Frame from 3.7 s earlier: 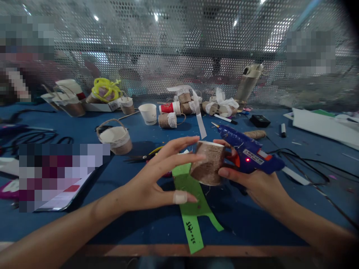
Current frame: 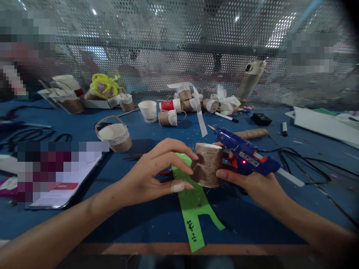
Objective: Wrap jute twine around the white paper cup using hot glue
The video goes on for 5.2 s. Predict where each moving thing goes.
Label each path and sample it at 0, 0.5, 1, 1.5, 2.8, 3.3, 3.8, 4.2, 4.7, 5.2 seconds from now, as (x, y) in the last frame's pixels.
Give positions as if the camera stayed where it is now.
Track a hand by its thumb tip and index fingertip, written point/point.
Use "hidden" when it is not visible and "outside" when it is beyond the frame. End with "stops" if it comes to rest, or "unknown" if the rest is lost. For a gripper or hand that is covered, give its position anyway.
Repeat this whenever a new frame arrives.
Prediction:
twine-wrapped paper cup: (207, 164) (201, 166) (194, 161) (194, 160) (186, 148) (176, 137) (180, 144) (184, 147) (186, 151) (185, 152)
blue hot glue gun: hidden (241, 155) (253, 148) (251, 152) (282, 133) (279, 149) (270, 165) (262, 178) (262, 188) (263, 189)
jute twine spool: (251, 134) (251, 134) (251, 134) (251, 134) (234, 131) (202, 118) stops
left hand: (191, 190)/(193, 176) (196, 195)/(197, 147) (189, 187)/(192, 141) (188, 188)/(192, 140) (183, 176)/(177, 126) (181, 158)/(174, 120) (179, 167)/(187, 141) (180, 175)/(190, 143) (182, 183)/(194, 149) (182, 176)/(193, 151)

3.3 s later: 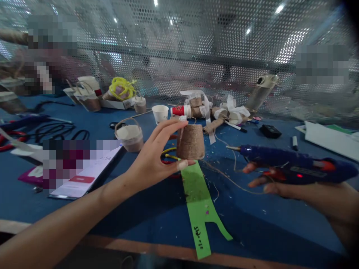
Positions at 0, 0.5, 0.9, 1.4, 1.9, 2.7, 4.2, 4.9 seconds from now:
twine-wrapped paper cup: (191, 143) (195, 149) (198, 153) (200, 157) (199, 158) (200, 157) (202, 157) (206, 164)
blue hot glue gun: (292, 164) (282, 178) (274, 191) (273, 201) (273, 202) (274, 204) (257, 164) (246, 156)
left hand: (193, 163)/(191, 126) (191, 171)/(202, 148) (192, 180)/(206, 150) (194, 187)/(209, 155) (193, 180)/(208, 158) (193, 182)/(207, 157) (196, 181)/(203, 153) (203, 190)/(211, 164)

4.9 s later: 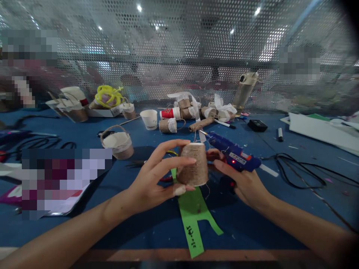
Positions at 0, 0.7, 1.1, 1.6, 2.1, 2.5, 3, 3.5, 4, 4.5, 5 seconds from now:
twine-wrapped paper cup: (194, 164) (208, 165) (209, 166) (209, 166) (209, 165) (208, 167) stops
blue hot glue gun: (231, 152) (237, 151) (241, 152) (242, 152) (242, 152) (241, 153) stops
left hand: (191, 189)/(195, 163) (195, 199)/(195, 177) (195, 206)/(181, 193) (190, 193)/(190, 192) (191, 194)/(183, 188) (186, 189)/(188, 189) (186, 185)/(191, 188) (186, 188)/(187, 192) (187, 189)/(183, 189) (185, 184)/(184, 187) (182, 184)/(182, 187)
right hand: (212, 165)/(209, 159) (215, 164)/(214, 146) (218, 166)/(215, 149) (219, 168)/(218, 154) (220, 167)/(217, 155) (219, 167)/(215, 155) (217, 168)/(216, 153) stops

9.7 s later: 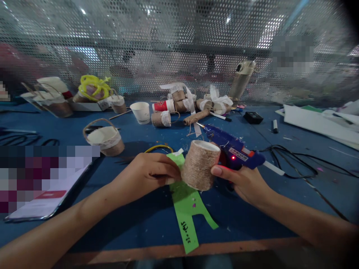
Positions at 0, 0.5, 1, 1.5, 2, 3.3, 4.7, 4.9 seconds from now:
twine-wrapped paper cup: (201, 165) (199, 165) (199, 165) (199, 165) (199, 166) (196, 173) (185, 165) (180, 158)
blue hot glue gun: (233, 149) (231, 149) (231, 149) (231, 149) (231, 151) (230, 158) (230, 153) (232, 154)
left hand: (177, 178)/(181, 183) (179, 176)/(176, 180) (180, 181)/(180, 183) (182, 178)/(167, 180) (182, 188)/(170, 183) (186, 202)/(179, 175) (181, 196)/(181, 150) (174, 191)/(170, 145)
right hand: (211, 165)/(208, 148) (207, 166)/(206, 149) (205, 167)/(204, 148) (208, 165)/(206, 148) (205, 169)/(205, 151) (200, 178)/(202, 156) (203, 168)/(202, 155) (204, 166)/(209, 166)

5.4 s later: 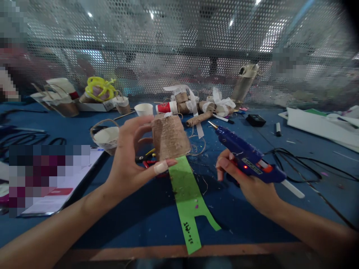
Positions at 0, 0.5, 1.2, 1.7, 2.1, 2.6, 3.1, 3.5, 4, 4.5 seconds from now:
twine-wrapped paper cup: (170, 137) (174, 141) (155, 126) (170, 137) (170, 138) (171, 138) (168, 137) (172, 145) (156, 129) (166, 138)
blue hot glue gun: (247, 156) (203, 193) (200, 202) stops
scissors with yellow and red handles: (146, 158) (146, 158) (146, 158) (165, 141) (179, 129) (194, 116) (193, 135) (198, 141) (203, 148) (234, 130)
left hand: (174, 167)/(155, 121) (175, 168)/(159, 119) (163, 157)/(133, 107) (173, 167)/(153, 117) (173, 170)/(153, 117) (173, 168)/(153, 118) (172, 170)/(147, 115) (176, 179)/(150, 121) (166, 155)/(136, 110) (172, 150)/(160, 120)
right hand: (216, 158)/(223, 164) (208, 196)/(196, 184) (166, 171)/(161, 174) unknown

